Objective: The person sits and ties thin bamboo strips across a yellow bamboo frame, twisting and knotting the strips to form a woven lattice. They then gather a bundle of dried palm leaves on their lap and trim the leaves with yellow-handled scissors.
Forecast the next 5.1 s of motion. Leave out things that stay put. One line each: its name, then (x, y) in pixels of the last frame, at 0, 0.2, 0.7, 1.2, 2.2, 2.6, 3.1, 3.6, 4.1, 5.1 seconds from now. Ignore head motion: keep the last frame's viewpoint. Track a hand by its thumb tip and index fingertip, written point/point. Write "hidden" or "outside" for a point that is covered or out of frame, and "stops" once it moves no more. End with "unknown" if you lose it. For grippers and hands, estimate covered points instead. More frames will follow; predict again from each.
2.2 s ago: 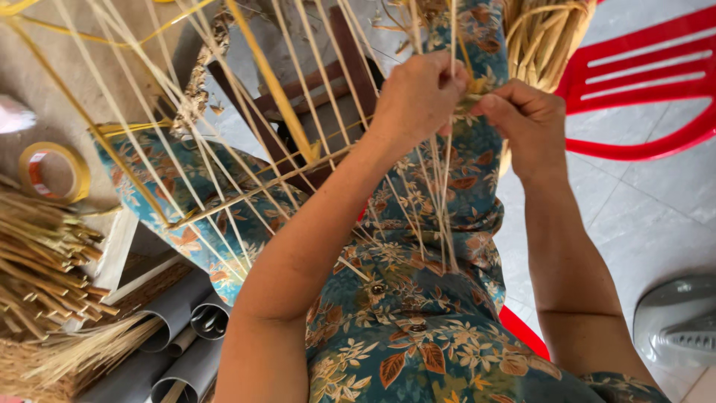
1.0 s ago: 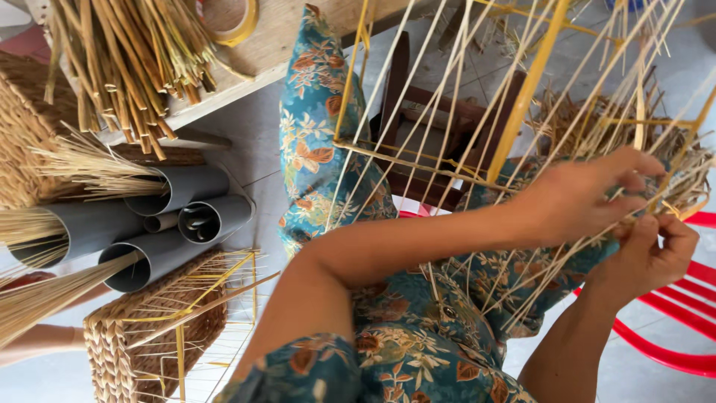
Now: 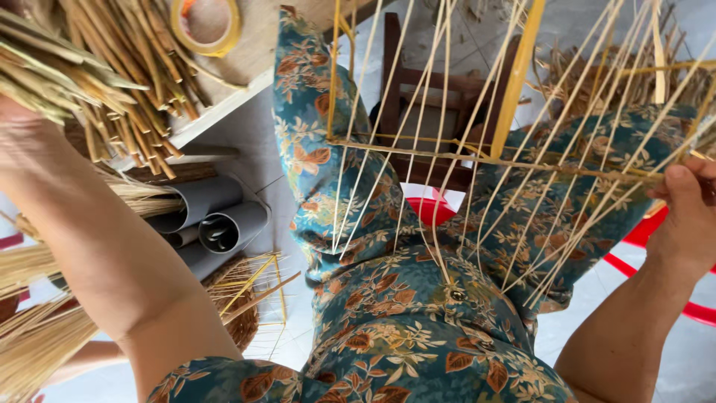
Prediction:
yellow frame with thin bamboo strips: (517, 67) (515, 76) (479, 74) (531, 53) (509, 52) (498, 57) (476, 76) (479, 65) (493, 59) (492, 64)
tied bundle of dried palm leaves: (50, 73) (99, 129) (612, 195) (608, 176) (614, 172) (603, 172) (209, 52) (171, 75) stops
single dried palm leaf strip: hidden hidden hidden outside outside (623, 258) (620, 244) (618, 240) (628, 212) (694, 210)
left hand: outside (42, 47)/(70, 10) (644, 242)/(655, 209) (656, 217)/(655, 190) (654, 218)/(656, 188) (657, 214)/(653, 188) outside (443, 157)/(466, 136) (625, 182)/(632, 164) (628, 181)/(624, 169)
right hand: (674, 174)/(687, 170) (675, 173)/(687, 168) (657, 176)/(654, 170) outside outside (654, 184)/(643, 177) (644, 166)/(641, 176) (647, 166)/(643, 173) (643, 166)/(678, 149) outside

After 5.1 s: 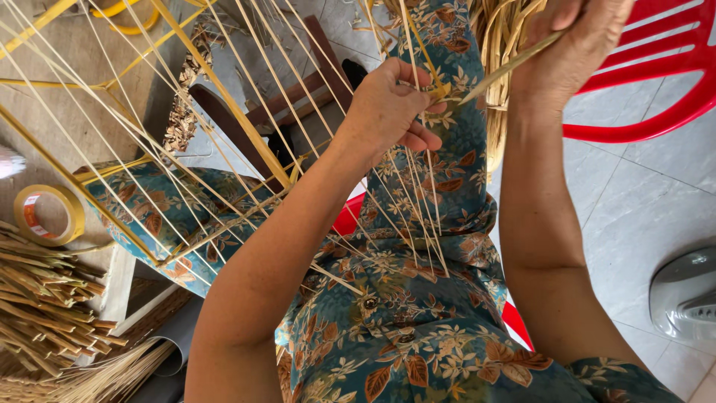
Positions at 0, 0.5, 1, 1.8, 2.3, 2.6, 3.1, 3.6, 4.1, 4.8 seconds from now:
single dried palm leaf strip: (509, 67) (490, 68) (513, 58) (459, 85) (431, 58) (429, 73) (438, 90) (443, 97) (457, 103) (428, 71)
left hand: (426, 92)/(423, 80) (426, 100)/(428, 84) (430, 100)/(426, 89) (435, 89)/(435, 94) (435, 86)/(434, 96) (431, 81)/(433, 97) (427, 82)/(410, 79) (427, 91)/(419, 110) (427, 93)/(431, 90) (426, 81)/(424, 95)
right hand: outside/(584, 13) outside/(561, 12) (570, 30)/(511, 35) (459, 94)/(467, 72) (448, 65)/(449, 49) (442, 85)/(450, 71) (450, 83)/(453, 82) (456, 106)/(447, 97) (471, 98)/(465, 103) (464, 41)/(447, 37)

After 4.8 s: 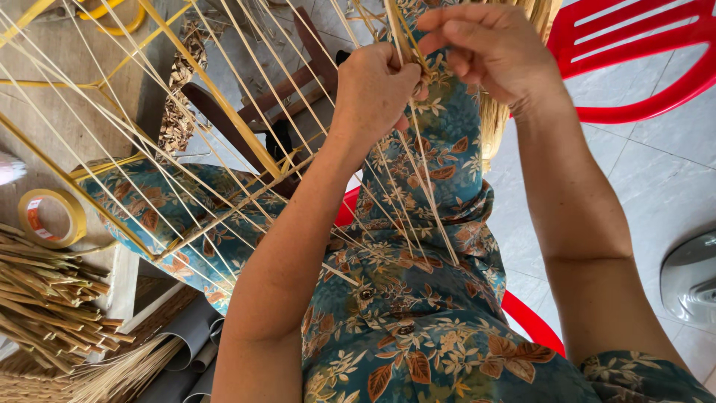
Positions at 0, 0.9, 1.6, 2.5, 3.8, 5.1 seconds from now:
yellow frame with thin bamboo strips: (218, 95) (206, 79) (205, 81) (209, 83) (203, 87) (202, 77)
single dried palm leaf strip: (416, 54) (472, 76) (421, 103) (463, 65) (461, 74) (464, 47)
left hand: (414, 64)/(413, 79) (438, 82)/(436, 62) (441, 61)/(432, 48) (432, 59)/(442, 34) (429, 54)/(435, 37) (432, 47)/(430, 29)
right hand: (452, 20)/(434, 17) (531, 70)/(517, 75) (418, 121)/(420, 122) (433, 93)/(423, 82) (406, 111)/(421, 97) (445, 81)/(449, 80)

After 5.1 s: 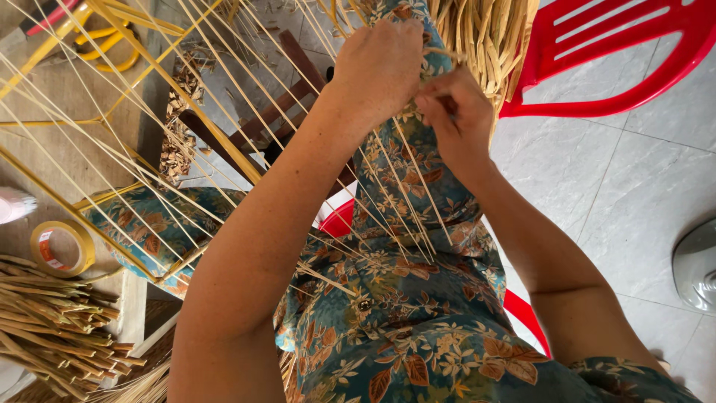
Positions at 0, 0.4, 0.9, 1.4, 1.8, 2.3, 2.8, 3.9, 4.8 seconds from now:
yellow frame with thin bamboo strips: (196, 106) (194, 108) (194, 100) (204, 113) (228, 114) (254, 52) (252, 71) (222, 118) (196, 102)
single dried palm leaf strip: (442, 58) (479, 63) (494, 40) (492, 30) outside (516, 8) outside (447, 81) (452, 78)
yellow-handled scissors: (103, 43) (103, 43) (103, 43) (103, 43) (103, 43) (103, 43) (103, 43) hidden (507, 150)
left hand: (411, 61)/(407, 45) (415, 64)/(413, 48) (431, 80)/(420, 75) (431, 58)/(430, 49) (451, 63)/(456, 38) (211, 166)/(193, 150) (44, 84)/(32, 69) (23, 334)/(12, 327) (442, 49)/(425, 8)
right hand: (425, 92)/(429, 91) (559, 26)/(557, 21) unknown

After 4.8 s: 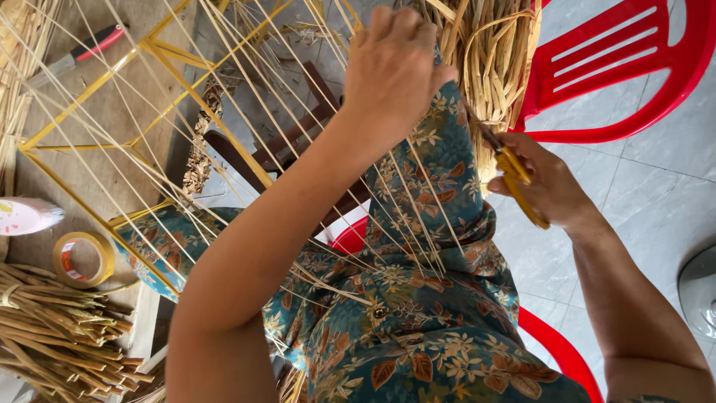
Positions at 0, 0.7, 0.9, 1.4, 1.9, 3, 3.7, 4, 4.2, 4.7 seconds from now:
yellow frame with thin bamboo strips: (218, 123) (225, 122) (225, 122) (225, 122) (225, 122) (238, 142) (95, 265) (198, 208) (196, 216) (187, 216)
single dried palm leaf strip: (459, 98) (379, 5) (337, 43) (404, 141) (333, 51) (299, 18) (573, 119) (412, 182) (449, 166) (282, 115)
yellow-handled scissors: (509, 168) (507, 105) (489, 95) (483, 114) stops
left hand: (449, 73)/(433, 38) (390, 44)/(400, 42) (361, 118)/(376, 119) (396, 204)/(388, 177) (153, 232)/(106, 222) (189, 60)/(208, 61) (118, 198)/(115, 163) (278, 158)/(273, 149) (301, 167)/(275, 164) (346, 201)/(279, 142)
right hand: (489, 184)/(491, 145) (495, 96)/(519, 73) (482, 88)/(510, 58) (408, 122)/(394, 124) (355, 76)/(383, 64) (363, 56)/(347, 37) (547, 177)/(520, 148) (475, 219)/(454, 207) (478, 182)/(468, 172) (370, 130)/(359, 132)

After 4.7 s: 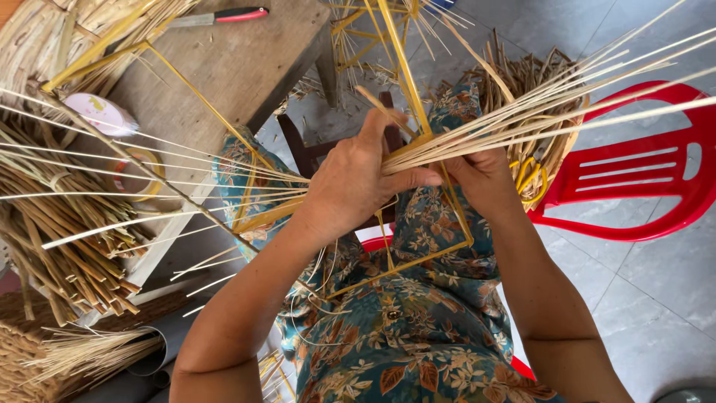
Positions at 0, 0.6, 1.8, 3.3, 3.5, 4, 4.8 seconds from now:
yellow frame with thin bamboo strips: (285, 157) (287, 153) (293, 151) (280, 144) (280, 145) (273, 141) (280, 143)
single dried palm leaf strip: (386, 112) (419, 143) (407, 134) (422, 94) (429, 102) (415, 114) (406, 128)
left hand: (435, 180)/(396, 122) (425, 149)/(418, 125) (397, 119)/(395, 125) (422, 129)/(425, 127) (422, 133)/(428, 126) (403, 147)/(410, 144) (378, 148)/(373, 140)
right hand: (444, 150)/(435, 149) (431, 150)/(430, 133) (426, 129)/(405, 128) (441, 144)/(461, 122) (425, 143)/(440, 140) (419, 120)/(412, 101) (455, 114)/(456, 116)

